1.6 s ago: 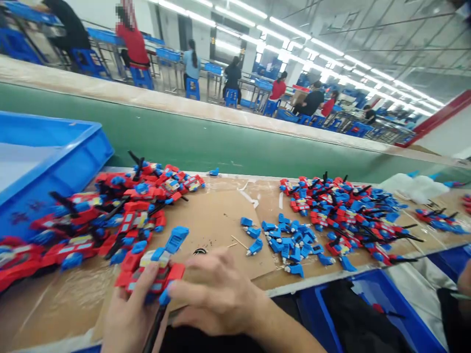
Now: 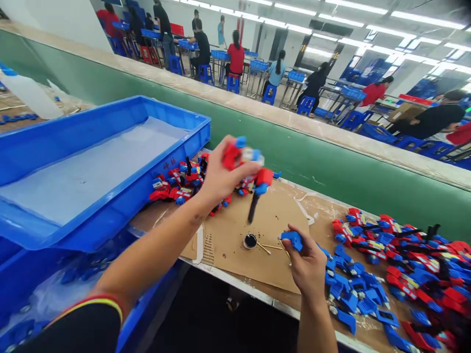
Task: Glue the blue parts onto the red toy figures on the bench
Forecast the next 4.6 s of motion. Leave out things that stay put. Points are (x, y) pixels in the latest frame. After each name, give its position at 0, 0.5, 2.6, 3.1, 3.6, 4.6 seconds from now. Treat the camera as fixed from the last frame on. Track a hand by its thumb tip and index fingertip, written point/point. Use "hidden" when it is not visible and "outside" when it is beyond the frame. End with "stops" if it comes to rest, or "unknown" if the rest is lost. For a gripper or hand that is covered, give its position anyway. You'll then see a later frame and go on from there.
red toy robot figure: (247, 165) (198, 251) (431, 262) hidden hidden hidden
blue toy leg part: (291, 239) (257, 233) hidden hidden hidden hidden
red toy robot figure: hidden (248, 189) hidden (278, 188) (195, 246) (194, 249)
blue toy leg part: hidden hidden hidden hidden (343, 271) (258, 240)
left hand: (262, 168)/(248, 156) (205, 247)/(204, 237) unknown
right hand: (284, 240)/(287, 229) (251, 235)/(250, 224) (436, 269)/(432, 249) (348, 262)/(338, 248) (340, 276)/(335, 273) (260, 244)/(257, 233)

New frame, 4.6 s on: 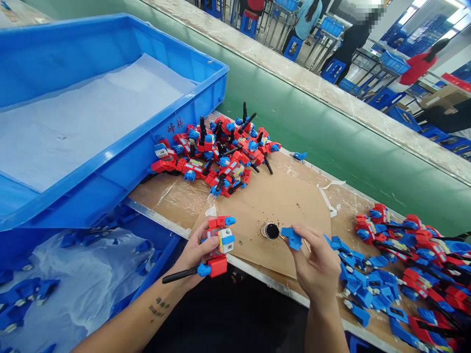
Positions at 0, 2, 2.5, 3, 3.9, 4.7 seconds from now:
red toy robot figure: (218, 245) (458, 334) outside hidden hidden hidden
blue toy leg part: (291, 237) outside hidden hidden hidden hidden
red toy robot figure: hidden hidden hidden hidden (229, 251) (251, 260)
blue toy leg part: hidden hidden hidden hidden (281, 235) (300, 263)
right hand: (291, 241)/(292, 230) outside outside (438, 319)/(412, 298) (284, 237)/(274, 235) (296, 274)/(302, 253)

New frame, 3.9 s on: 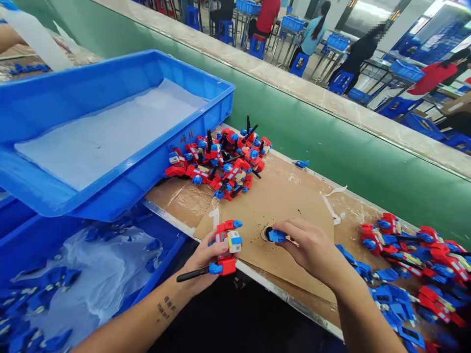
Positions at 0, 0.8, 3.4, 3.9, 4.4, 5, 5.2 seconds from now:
red toy robot figure: (227, 247) (245, 255) hidden hidden hidden hidden hidden
blue toy leg part: (277, 235) (290, 260) hidden hidden hidden hidden hidden
red toy robot figure: hidden hidden hidden (239, 252) (237, 240) stops
blue toy leg part: hidden hidden hidden (349, 282) (339, 277) (279, 228) (305, 231)
left hand: (232, 244)/(238, 228) (251, 251)/(259, 238) unknown
right hand: (279, 238)/(270, 235) (286, 269)/(292, 251) outside (340, 283)/(339, 268) (334, 281)/(345, 270) (280, 231)/(276, 221) (299, 238)/(306, 224)

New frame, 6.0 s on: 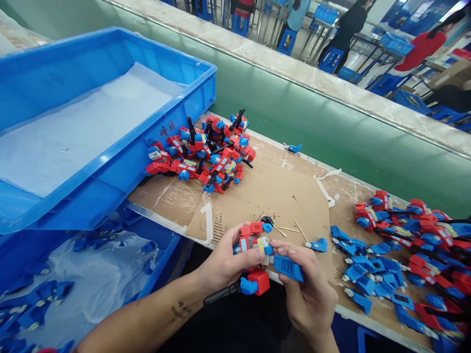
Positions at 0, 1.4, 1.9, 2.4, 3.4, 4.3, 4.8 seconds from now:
red toy robot figure: (254, 256) outside hidden hidden hidden hidden hidden
red toy robot figure: hidden hidden (266, 110) (251, 148) (214, 237) (240, 249) (247, 269)
blue toy leg part: (318, 245) (318, 245) (318, 245) (315, 245) (268, 225) (274, 249) (270, 258)
left hand: (267, 253)/(265, 236) (261, 143)/(257, 148) (288, 89)/(272, 99) unknown
right hand: (282, 269)/(285, 251) outside (353, 269)/(348, 259) (326, 252)/(313, 246) (269, 231)/(263, 222) (270, 257)/(274, 237) (260, 278)/(256, 248)

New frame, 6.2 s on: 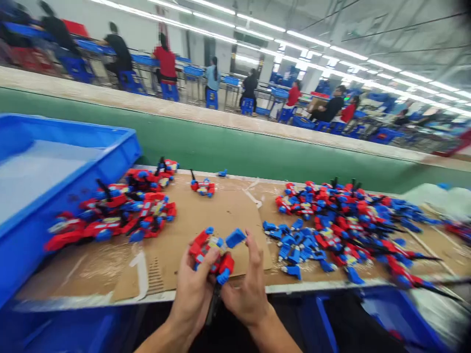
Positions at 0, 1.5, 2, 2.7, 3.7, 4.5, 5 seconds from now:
red toy robot figure: (204, 187) (91, 292) (108, 293) (109, 303) (154, 282) (231, 227) (358, 209)
blue toy leg part: hidden (266, 213) (233, 232) (193, 236) (183, 264) (248, 211) hidden
red toy robot figure: hidden hidden hidden hidden hidden (153, 205) (162, 209)
left hand: (221, 249)/(207, 235) (59, 337)/(108, 261) (95, 305)/(128, 269) (99, 316)/(123, 280) (149, 269)/(171, 253) (201, 242)/(197, 219) (153, 218)/(167, 215)
right hand: (219, 274)/(246, 241) (263, 219)/(257, 211) (228, 237)/(240, 224) (196, 240)/(189, 233) (186, 271)/(182, 252) (248, 242)/(248, 227) (350, 210)/(362, 201)

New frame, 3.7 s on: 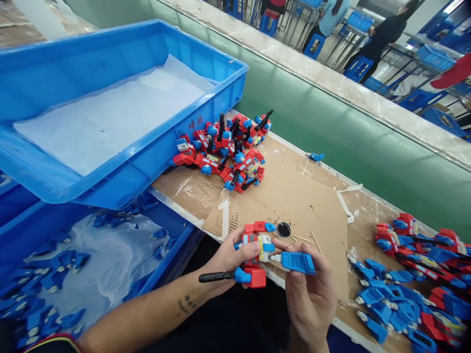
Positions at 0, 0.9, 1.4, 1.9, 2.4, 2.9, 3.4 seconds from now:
red toy robot figure: (256, 253) (363, 256) outside hidden hidden hidden hidden
blue toy leg part: (296, 262) (424, 260) hidden hidden hidden hidden hidden
red toy robot figure: hidden (286, 176) (262, 173) (263, 213) (251, 209) (230, 226) (226, 226)
blue toy leg part: hidden hidden hidden (371, 263) (367, 257) (290, 231) (336, 235)
left hand: (263, 245)/(267, 229) (323, 250)/(314, 213) (252, 179)/(261, 181) (269, 205)/(257, 200) (247, 207)/(244, 206) (217, 206)/(208, 214) (227, 238)/(228, 221)
right hand: (294, 269)/(301, 250) (394, 296)/(433, 293) outside (380, 274)/(367, 257) (353, 262)/(372, 248) (291, 235)/(285, 226) (329, 238)/(337, 225)

